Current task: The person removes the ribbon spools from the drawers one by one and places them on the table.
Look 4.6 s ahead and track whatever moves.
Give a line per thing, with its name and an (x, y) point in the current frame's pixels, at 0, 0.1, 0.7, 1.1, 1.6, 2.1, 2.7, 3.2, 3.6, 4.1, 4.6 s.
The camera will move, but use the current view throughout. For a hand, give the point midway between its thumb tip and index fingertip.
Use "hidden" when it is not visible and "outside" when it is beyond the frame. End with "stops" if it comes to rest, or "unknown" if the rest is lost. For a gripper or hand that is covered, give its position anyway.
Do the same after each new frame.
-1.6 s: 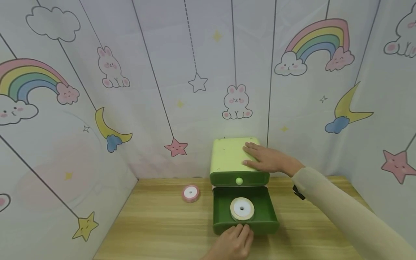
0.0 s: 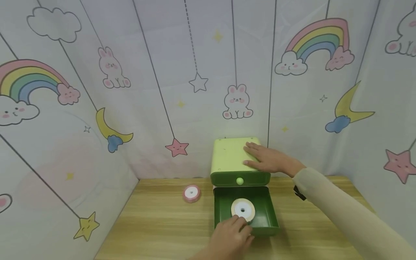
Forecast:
left hand: (248, 231) (247, 229) (239, 212) (243, 211) (245, 215) (245, 214) (244, 215) (243, 216) (243, 214) (242, 210) (236, 208)

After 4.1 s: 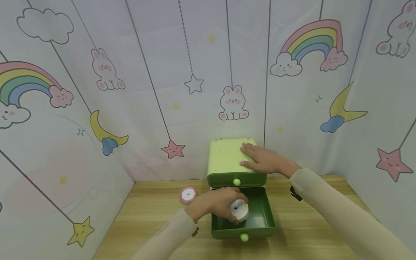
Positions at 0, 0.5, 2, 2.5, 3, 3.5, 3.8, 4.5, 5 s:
cream ribbon spool: (239, 209) (233, 208) (193, 203) (189, 208) (189, 214) stops
left hand: (239, 211) (233, 209) (194, 205) (189, 208) (190, 214) (190, 215) (190, 215) (191, 214) (197, 205)

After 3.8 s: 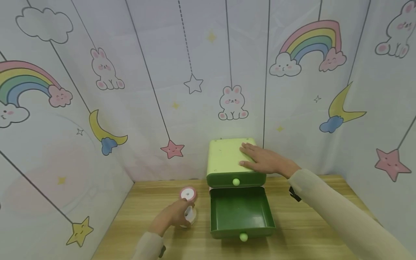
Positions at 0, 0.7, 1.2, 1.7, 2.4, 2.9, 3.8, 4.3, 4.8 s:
left hand: (189, 215) (190, 213) (197, 204) (211, 212) (237, 236) (244, 241) (246, 242) (246, 240) (242, 230)

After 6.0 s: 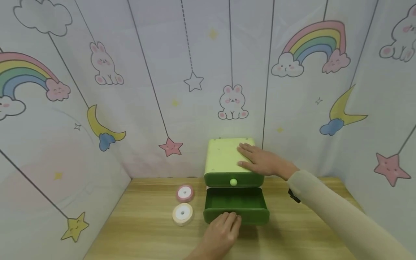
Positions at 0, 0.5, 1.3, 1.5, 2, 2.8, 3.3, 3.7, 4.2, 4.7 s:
green drawer with round knob: (236, 207) (236, 203) (235, 197) (235, 197) stops
left hand: (236, 219) (234, 210) (232, 199) (232, 197) (229, 194) (231, 195) (231, 208) stops

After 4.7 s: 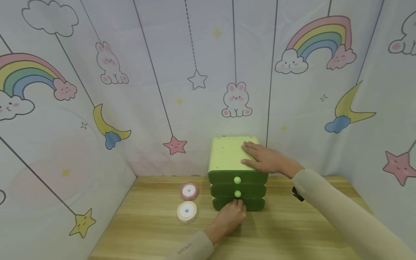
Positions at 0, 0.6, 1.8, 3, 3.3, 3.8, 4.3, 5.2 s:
green drawer with round knob: (239, 204) (239, 207) (241, 219) (242, 225) stops
left hand: (235, 206) (236, 208) (238, 236) (243, 257) (246, 255) (234, 232) (230, 210) (238, 223)

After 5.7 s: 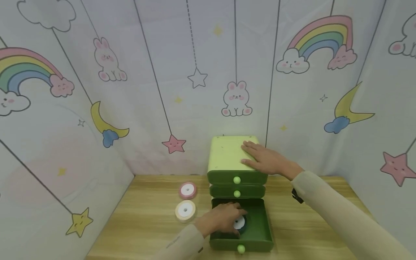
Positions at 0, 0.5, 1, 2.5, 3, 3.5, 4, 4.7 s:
dark teal ribbon spool: (238, 223) (238, 223) (238, 223) (209, 209) (188, 199) (172, 191) (167, 193) (164, 195)
left hand: (240, 223) (239, 224) (239, 223) (211, 207) (190, 199) (173, 190) (168, 191) (165, 193)

